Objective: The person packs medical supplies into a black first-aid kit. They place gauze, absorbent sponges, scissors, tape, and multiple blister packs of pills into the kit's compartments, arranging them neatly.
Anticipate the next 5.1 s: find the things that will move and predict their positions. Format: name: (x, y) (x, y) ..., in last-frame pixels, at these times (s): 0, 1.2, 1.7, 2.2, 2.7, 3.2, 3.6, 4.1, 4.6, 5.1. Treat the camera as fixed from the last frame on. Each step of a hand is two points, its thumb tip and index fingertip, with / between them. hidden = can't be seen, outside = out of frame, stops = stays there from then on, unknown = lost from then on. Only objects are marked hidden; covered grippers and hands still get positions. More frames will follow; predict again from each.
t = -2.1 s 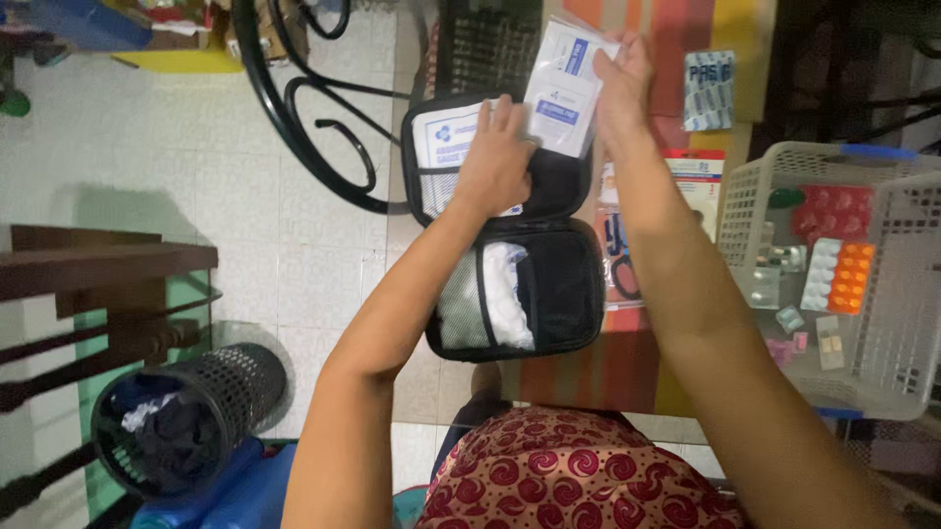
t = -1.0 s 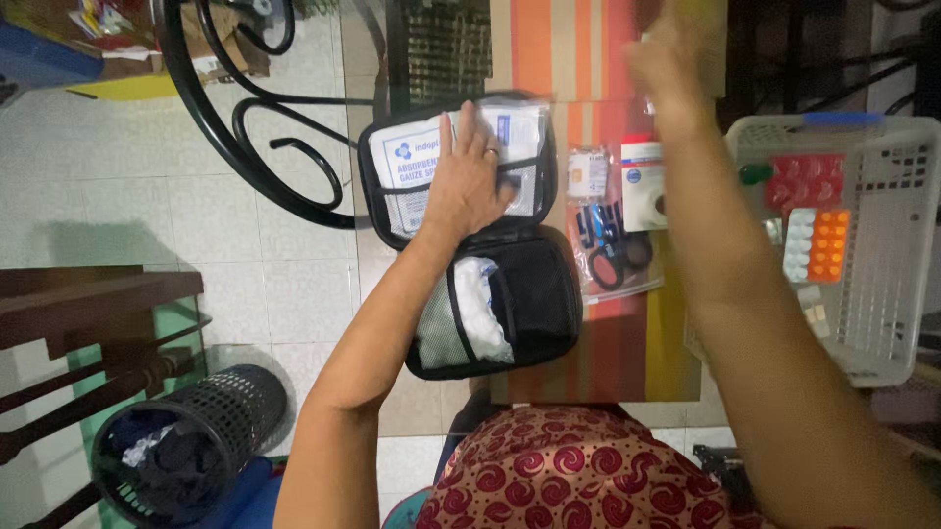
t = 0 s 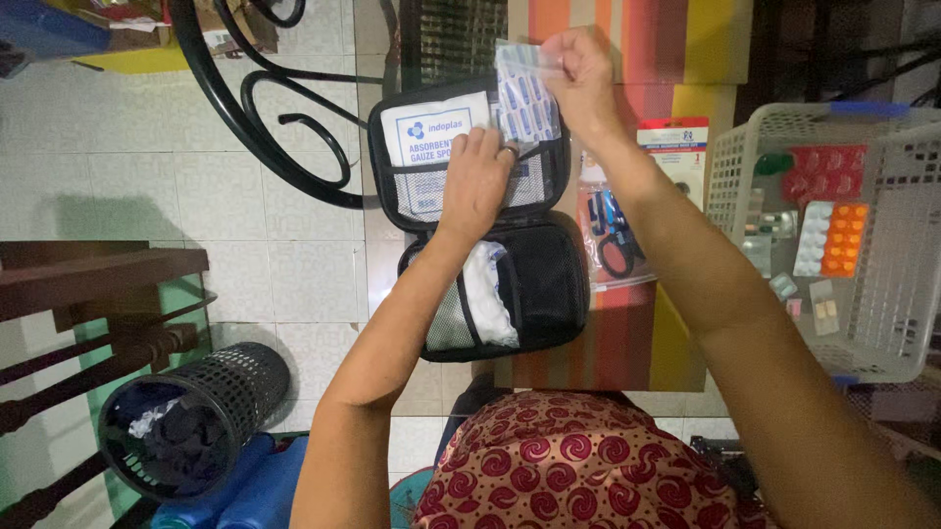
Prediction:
black first-aid kit case: (479, 220) (479, 220) (485, 243) (487, 239) (482, 226) stops
bag of adhesive bandages: (526, 97) (532, 183) (495, 208) stops
small wrapped gauze roll: (591, 168) (591, 168) (603, 134) (428, 146) (419, 167) (422, 194) hidden hidden hidden (404, 188)
bag of white cotton: (476, 298) (476, 298) (476, 298) (476, 298) (476, 298) (476, 298) (465, 310) (536, 216) (516, 77) (480, 60)
left hand: (507, 167)/(510, 151) (510, 165)/(524, 140) (406, 165)/(411, 163) (420, 191)/(413, 189) (432, 194)/(418, 183) (418, 186)/(410, 179) (433, 187)/(426, 172) (437, 169)/(414, 134) (450, 121)/(442, 102) (480, 167)/(470, 158)
right hand: (544, 73)/(549, 43) (614, 133)/(626, 128) (593, 143)/(610, 101) (428, 152)/(432, 114) (428, 170)/(428, 149) (442, 168)/(421, 163) (480, 303)/(500, 298) (577, 185)/(588, 173) (556, 70)/(544, 40) (507, 49)/(497, 11)

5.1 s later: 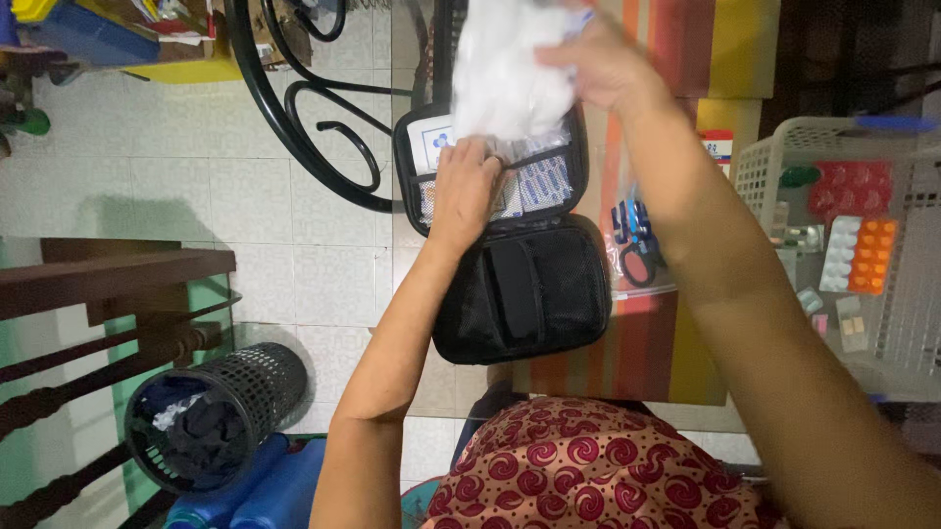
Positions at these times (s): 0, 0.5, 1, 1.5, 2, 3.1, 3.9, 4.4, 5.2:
bag of white cotton: (512, 71) (510, 97) (519, 132) (506, 133) (516, 140) (522, 187) (522, 187) (522, 187) (526, 170)
scissors in clear bag: (634, 240) (634, 240) (634, 240) (634, 240) (638, 222) (635, 257) (512, 107) (487, 102) (560, 34)
left hand: (511, 175)/(501, 166) (512, 172)/(507, 163) (515, 168)/(492, 160) (531, 182)/(519, 168) (535, 161)/(539, 139) (629, 227)/(612, 202) (471, 212)/(450, 178) (467, 205)/(443, 182) (494, 149)/(472, 108)
right hand: (540, 60)/(530, 23) (535, 96)/(537, 63) (548, 140)/(556, 117) (557, 243)/(553, 218) (596, 242)/(624, 202) (644, 274)/(654, 258) (563, 126)/(549, 100) (522, 107)/(507, 85) (590, 41)/(579, 15)

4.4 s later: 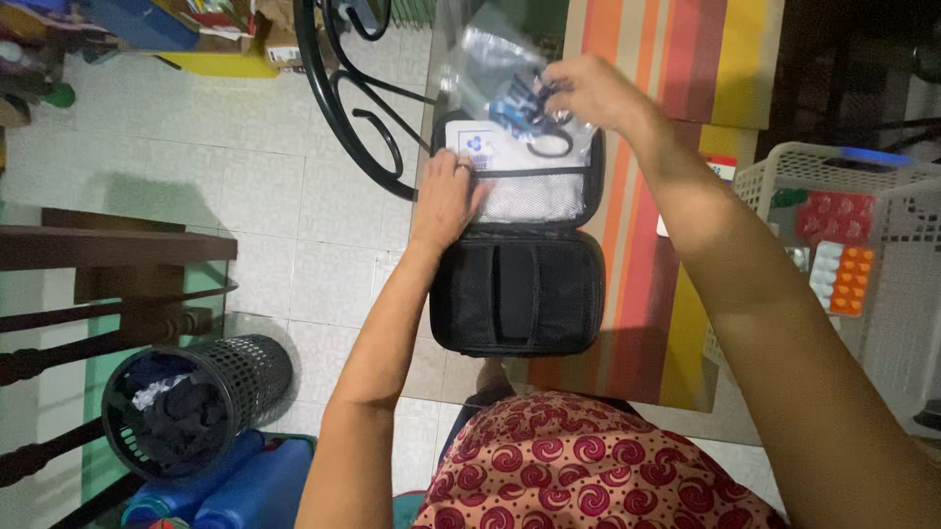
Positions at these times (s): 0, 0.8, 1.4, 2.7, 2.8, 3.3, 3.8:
bag of white cotton: (535, 176) (546, 163) (543, 166) (544, 158) (530, 190) stops
scissors in clear bag: (519, 100) (591, 44) (522, 111) hidden hidden hidden hidden
carded pack of medical tape: (706, 179) (706, 179) (706, 179) (706, 179) (706, 179) (711, 165) (505, 159)
left hand: (490, 186)/(471, 164) (519, 145)/(504, 106) (510, 188)/(519, 166) (503, 142)/(489, 111) (503, 144)/(490, 103) (549, 175)/(528, 125) (417, 140)/(444, 138)
right hand: (549, 108)/(538, 88) (615, 55)/(608, 32) (552, 107)/(534, 95) (533, 169)/(552, 120) (580, 175)/(594, 131) (671, 198)/(733, 161) (553, 196)/(522, 150)

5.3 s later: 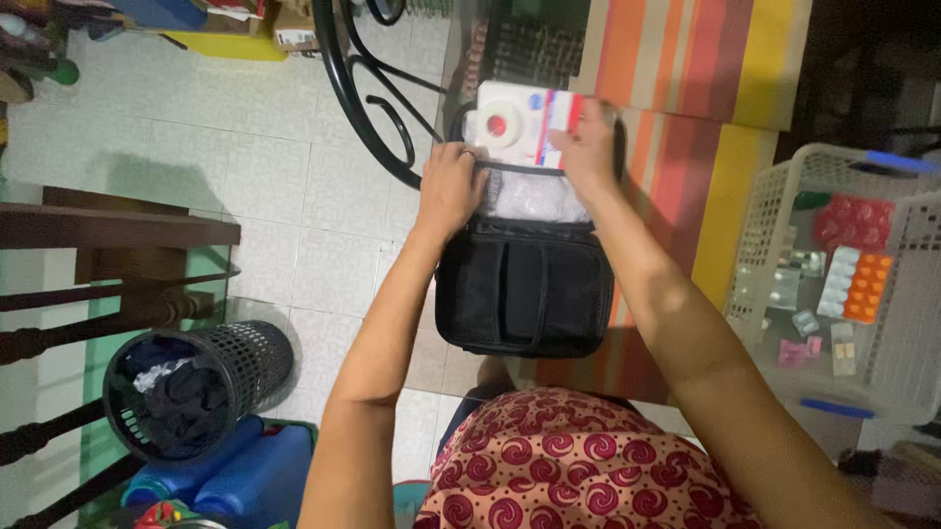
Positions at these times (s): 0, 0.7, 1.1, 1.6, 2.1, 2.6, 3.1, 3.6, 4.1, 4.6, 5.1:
carded pack of medical tape: (526, 126) (522, 132) (528, 138) (530, 145) (515, 121) (564, 129) stops
small green bottle: (812, 200) (812, 200) (812, 200) (812, 200) (812, 200) (812, 200) (777, 226) (765, 152) (639, 135) (618, 148) (609, 194)
left hand: (483, 174)/(478, 155) (509, 148)/(504, 106) (517, 150)/(504, 109) (502, 151)/(506, 107) (530, 168)/(534, 121) (465, 215)/(452, 182) (552, 206)/(560, 187) (581, 184)/(583, 176) (596, 174)/(594, 171) (608, 183)/(602, 172) (602, 182)/(589, 177)
right hand: (553, 133)/(566, 106) (547, 142)/(569, 86) (536, 150)/(540, 121) (538, 162)/(562, 115) (533, 170)/(549, 123) (807, 205)/(844, 181) (734, 228)/(751, 195) (759, 140)/(764, 132) (643, 112)/(648, 96) (610, 130)/(612, 122) (609, 167)/(611, 158)

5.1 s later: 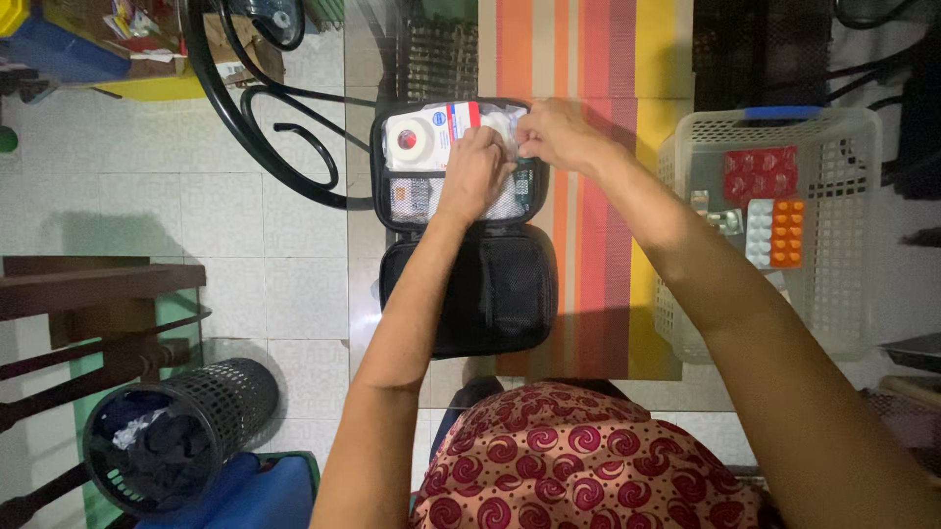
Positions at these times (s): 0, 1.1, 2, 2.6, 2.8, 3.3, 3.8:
black first-aid kit case: (465, 226) (466, 180) (512, 210) stops
small green bottle: (522, 179) (579, 152) stops
silver four-pill blister pack: hidden (671, 235) (717, 293) (559, 257) (539, 256) (556, 258) (511, 263)
small blister strip of dark pills: (671, 191) (671, 191) (671, 191) (660, 196) (705, 212) hidden hidden
left hand: (516, 168)/(503, 165) (387, 244)/(379, 226) (670, 286)/(676, 270) (545, 278)/(548, 246) (531, 280)/(534, 246) (511, 277)/(488, 242) (488, 277)/(475, 278)
right hand: (527, 153)/(527, 143) (676, 254)/(679, 217) (729, 292)/(716, 286) (673, 207)/(679, 191) (697, 199)/(703, 180) (578, 268)/(584, 232) (525, 266)/(531, 236)

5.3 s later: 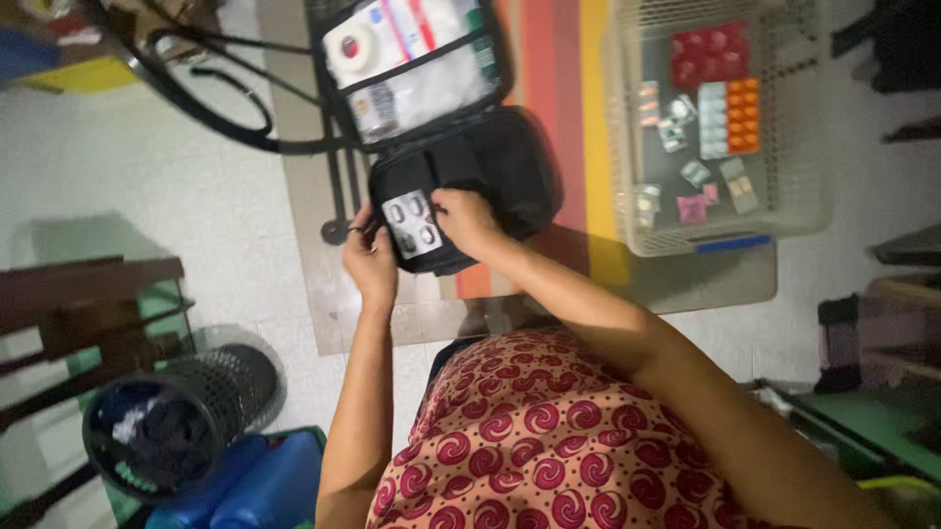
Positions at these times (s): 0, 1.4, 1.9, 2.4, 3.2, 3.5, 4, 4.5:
orange and white blister packs: (729, 118) (641, 111) (453, 213) (435, 203) (512, 175) stops
red blister pack: (709, 53) (709, 53) (709, 53) (709, 53) (709, 53) (715, 29) (710, 36) (671, 44)
left hand: (381, 231)/(368, 207) (529, 224)/(517, 186) (452, 207)/(443, 199) (436, 203)/(417, 190) (491, 177)/(469, 171) (479, 183)/(478, 167) (470, 174)/(469, 148) (454, 202)/(423, 187)
right hand: (438, 212)/(433, 203) (663, 144)/(672, 94) (487, 217)/(484, 192) (481, 199)/(476, 166) (724, 63)/(728, 50) (706, 47)/(737, 29) (716, 36)/(748, 15) (721, 48)/(725, 21)

